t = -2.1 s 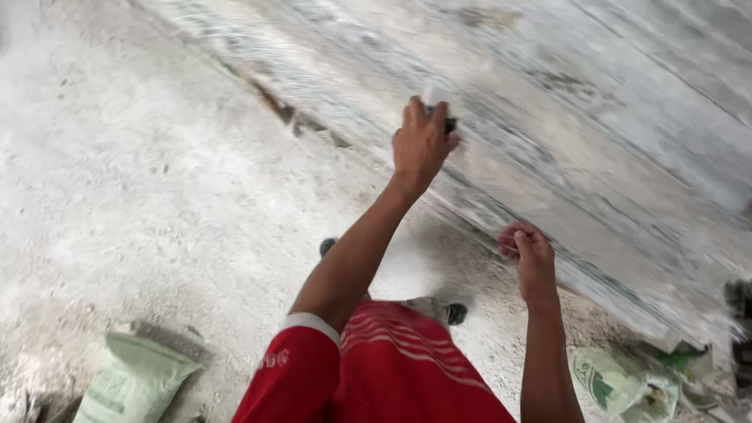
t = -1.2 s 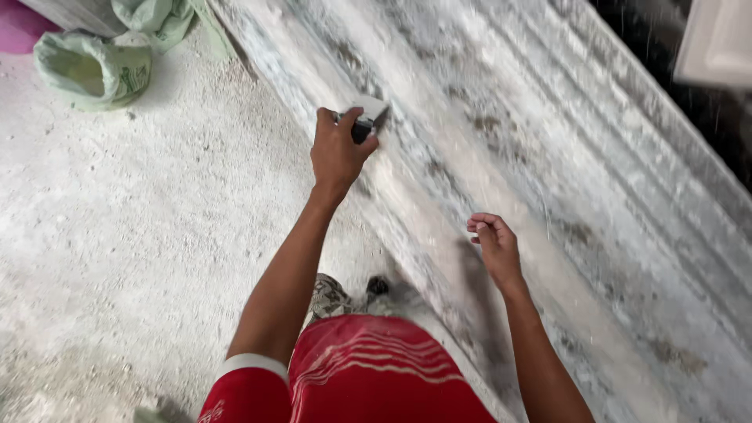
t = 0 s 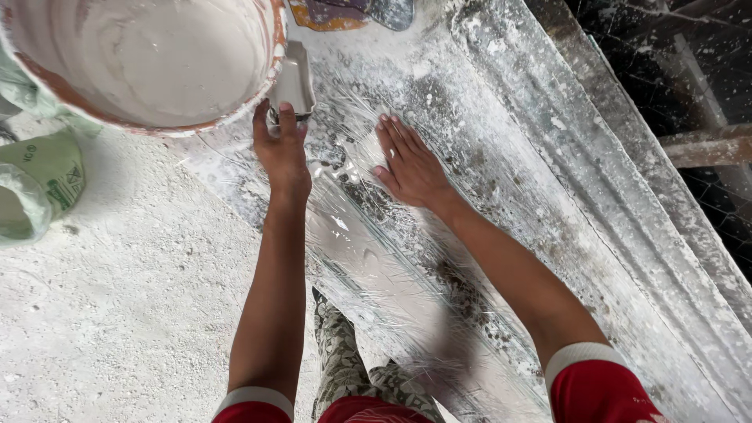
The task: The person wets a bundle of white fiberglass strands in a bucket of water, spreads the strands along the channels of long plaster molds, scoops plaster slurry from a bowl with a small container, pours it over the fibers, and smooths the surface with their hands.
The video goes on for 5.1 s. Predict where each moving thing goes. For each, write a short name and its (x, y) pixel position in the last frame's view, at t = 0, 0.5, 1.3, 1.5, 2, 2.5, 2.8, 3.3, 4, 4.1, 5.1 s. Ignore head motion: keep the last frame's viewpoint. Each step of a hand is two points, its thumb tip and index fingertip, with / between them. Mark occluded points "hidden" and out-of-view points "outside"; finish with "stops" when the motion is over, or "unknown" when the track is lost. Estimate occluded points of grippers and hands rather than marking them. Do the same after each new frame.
small rectangular plaster scoop container: (291, 82) (290, 103) stops
left hand: (283, 105)/(266, 98) (348, 269)/(321, 242) outside outside outside outside outside outside outside outside outside
right hand: (374, 165)/(380, 124) (434, 236)/(435, 193) outside/(599, 386) outside/(634, 418) outside outside outside outside outside outside (531, 350)/(547, 319)

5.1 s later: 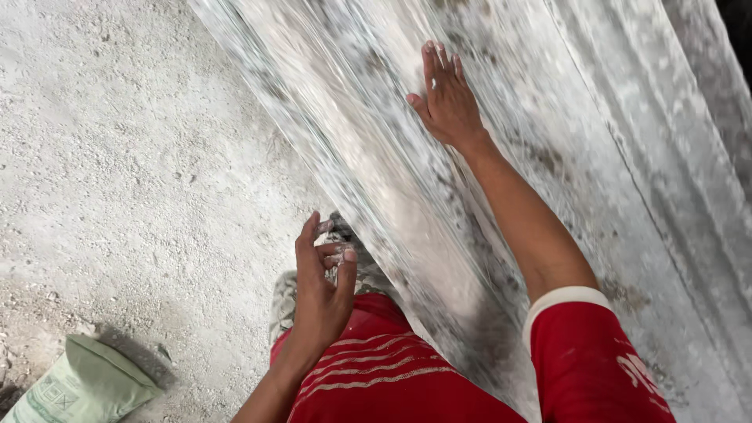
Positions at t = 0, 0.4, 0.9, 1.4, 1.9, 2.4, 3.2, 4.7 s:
left hand: (349, 254)/(314, 218) (237, 72)/(217, 47) outside outside outside outside (289, 254)/(253, 214) outside
right hand: (408, 97)/(429, 47) outside outside outside outside outside (396, 176)/(394, 138) outside

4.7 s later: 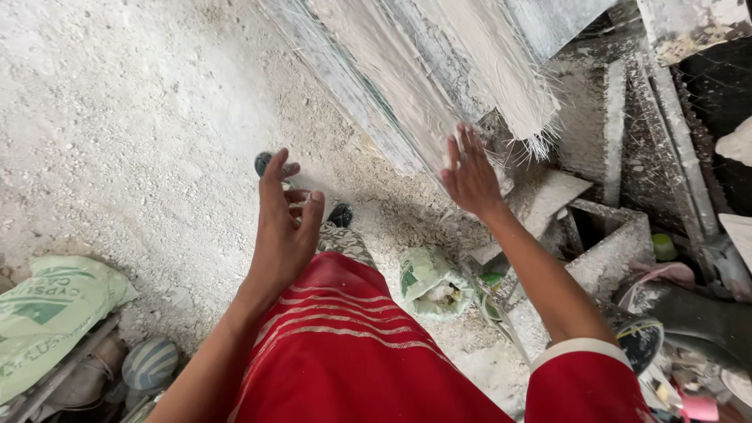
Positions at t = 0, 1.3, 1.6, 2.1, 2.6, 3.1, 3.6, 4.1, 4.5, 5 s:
left hand: (316, 193)/(282, 150) outside outside outside unknown
right hand: (444, 166)/(453, 130) outside outside outside outside unknown

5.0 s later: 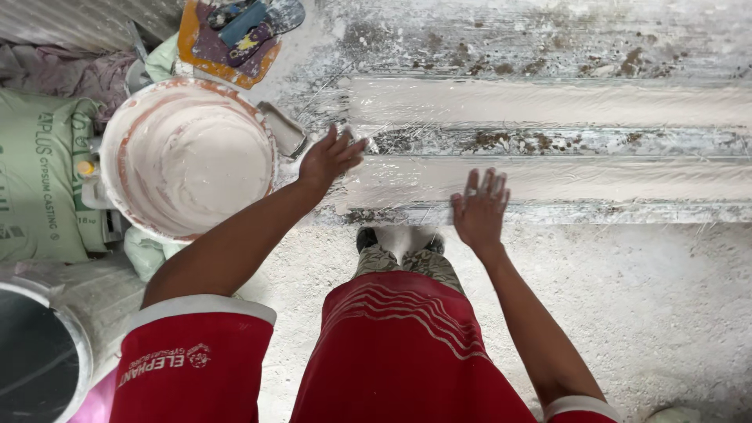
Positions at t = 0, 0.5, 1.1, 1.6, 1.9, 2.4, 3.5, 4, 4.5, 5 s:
left hand: (313, 171)/(362, 158) (492, 172)/(513, 161) (684, 172)/(695, 165) outside outside outside outside outside outside outside
right hand: (455, 191)/(476, 169) (526, 201)/(550, 185) (683, 220)/(704, 208) outside outside outside outside outside outside outside

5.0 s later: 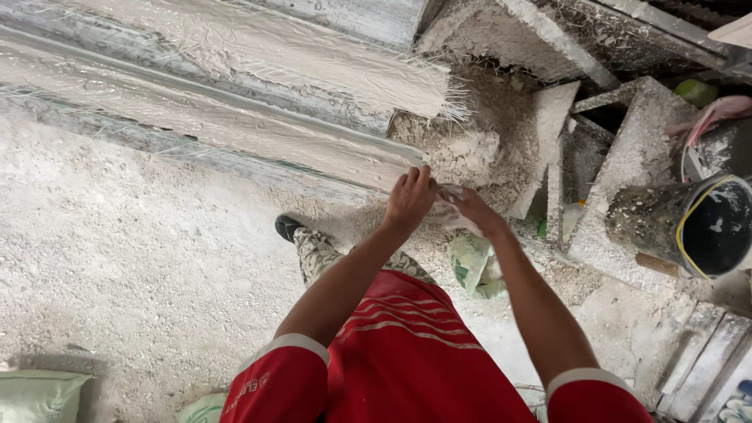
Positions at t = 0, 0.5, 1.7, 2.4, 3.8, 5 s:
left hand: (425, 189)/(425, 178) (398, 176)/(395, 170) (403, 213)/(405, 201) (322, 192)/(310, 177) (147, 131)/(132, 113) outside
right hand: (445, 189)/(437, 193) (408, 183)/(411, 168) (419, 182)/(426, 173) (324, 165)/(301, 135) (159, 114)/(136, 75) outside

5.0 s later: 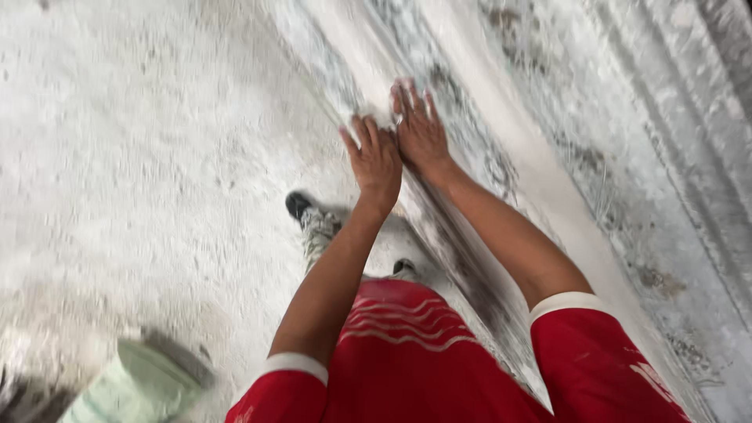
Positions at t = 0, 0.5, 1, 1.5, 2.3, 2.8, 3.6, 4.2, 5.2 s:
left hand: (389, 148)/(380, 128) (314, 47)/(304, 27) outside outside outside outside outside outside outside
right hand: (391, 128)/(396, 86) (322, 20)/outside outside outside outside outside outside outside (382, 14)/(417, 19)

